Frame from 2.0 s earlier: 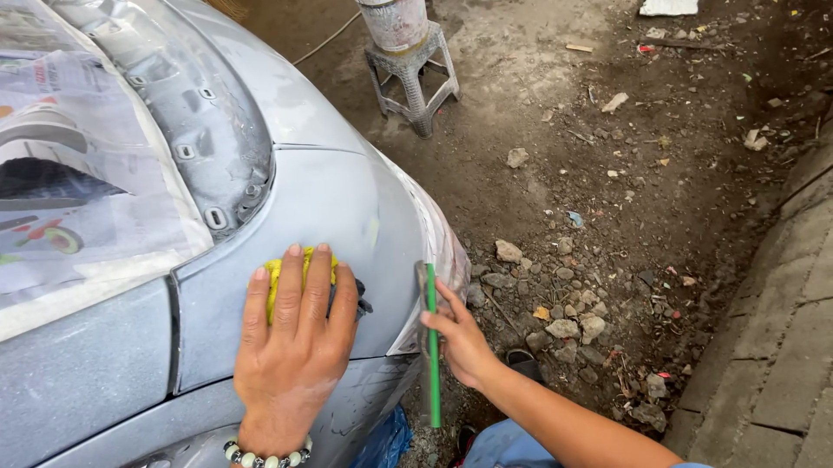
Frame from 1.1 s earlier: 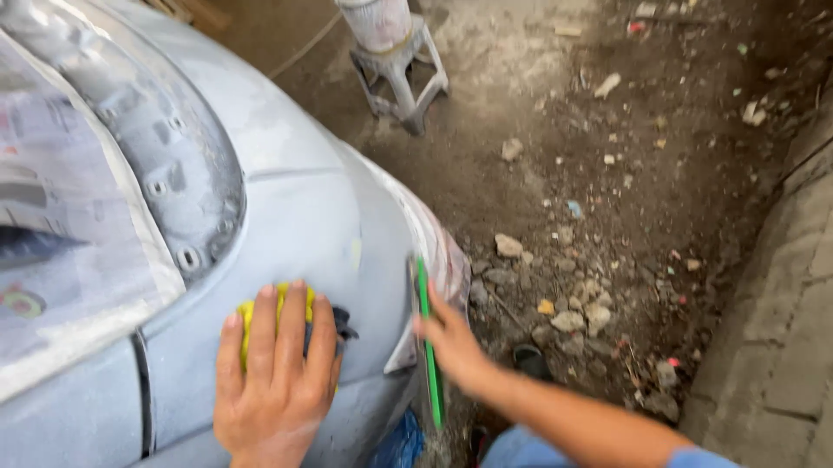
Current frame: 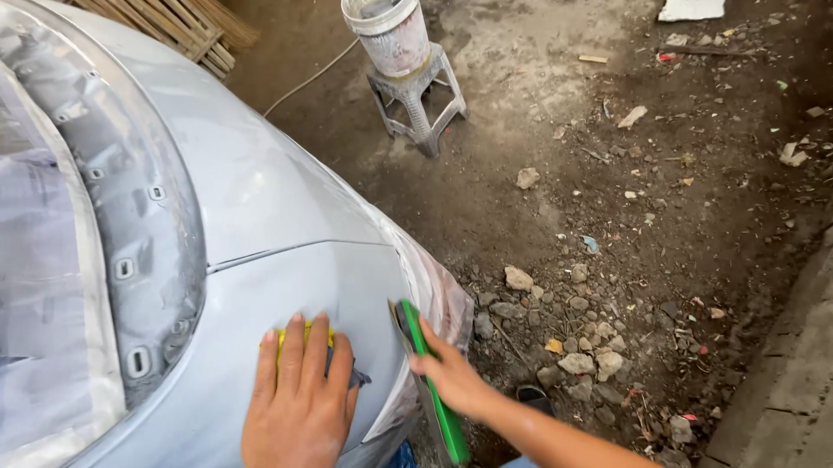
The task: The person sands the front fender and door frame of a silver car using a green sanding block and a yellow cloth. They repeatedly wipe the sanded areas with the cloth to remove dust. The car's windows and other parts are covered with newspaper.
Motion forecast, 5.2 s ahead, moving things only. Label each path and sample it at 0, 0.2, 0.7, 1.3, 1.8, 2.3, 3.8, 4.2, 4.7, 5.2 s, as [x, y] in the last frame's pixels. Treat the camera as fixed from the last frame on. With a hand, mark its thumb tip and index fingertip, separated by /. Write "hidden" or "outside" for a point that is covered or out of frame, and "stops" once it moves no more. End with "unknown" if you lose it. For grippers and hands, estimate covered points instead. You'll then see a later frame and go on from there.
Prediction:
green sanding block: [431, 380] [421, 349] [427, 324] [428, 325] [431, 286] [432, 341] [398, 349] [386, 389] [385, 324] [351, 378]
yellow and grey cloth: [316, 354] [320, 337] [327, 333] [327, 337] [330, 334] [333, 334] [306, 395] [308, 415] [286, 434] [271, 447]
left hand: [352, 387]/[339, 330] [356, 373]/[342, 314] [363, 361]/[349, 310] [357, 358]/[345, 317] [364, 363]/[350, 315] [369, 358]/[354, 312] [353, 433]/[345, 384] [360, 445]/[343, 405] outside/[313, 436] outside/[301, 436]
right hand: [413, 359]/[421, 313] [407, 330]/[418, 292] [405, 308]/[412, 268] [402, 299]/[410, 263] [407, 281]/[409, 249] [402, 308]/[409, 267] [371, 331]/[386, 277] [363, 350]/[379, 291] [351, 332]/[370, 268] [325, 336]/[337, 273]

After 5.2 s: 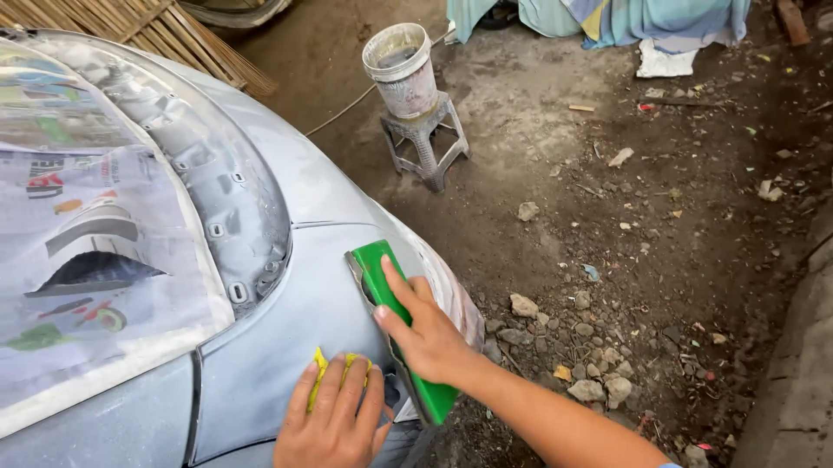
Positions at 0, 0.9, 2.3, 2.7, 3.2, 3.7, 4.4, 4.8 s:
green sanding block: [402, 331] [388, 337] [392, 266] [404, 279] [380, 338] [453, 304] [557, 347] [552, 379]
yellow and grey cloth: [341, 374] [334, 388] [342, 373] [340, 378] [339, 385] [377, 356] [503, 365] [512, 380]
left hand: [379, 398]/[368, 366] [374, 411]/[362, 379] [381, 405]/[369, 371] [382, 411]/[371, 373] [384, 409]/[370, 374] [401, 368]/[395, 330] [501, 340]/[496, 310] [519, 375]/[478, 323]
right hand: [382, 293]/[392, 242] [373, 304]/[386, 248] [370, 266]/[387, 214] [387, 272]/[409, 226] [369, 321]/[389, 260] [456, 273]/[455, 253] [557, 306]/[522, 319] [545, 338]/[512, 344]

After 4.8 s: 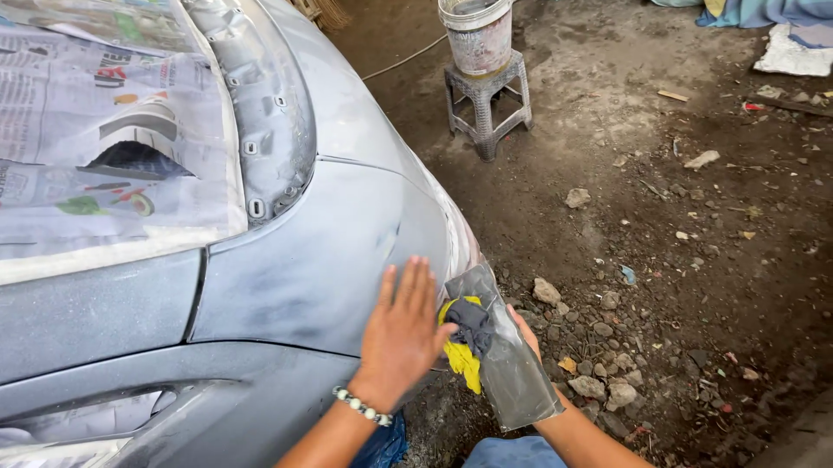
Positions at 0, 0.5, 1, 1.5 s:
green sanding block: [504, 346] [501, 372] [492, 416] [483, 394]
yellow and grey cloth: [465, 338] [463, 358] [457, 393] [444, 379]
left hand: [461, 329]/[435, 273] [408, 363]/[416, 308] [356, 410]/[366, 358] [381, 380]/[389, 338]
right hand: [508, 306]/[474, 305] [512, 331]/[467, 328] [512, 374]/[473, 361] [493, 351]/[454, 346]

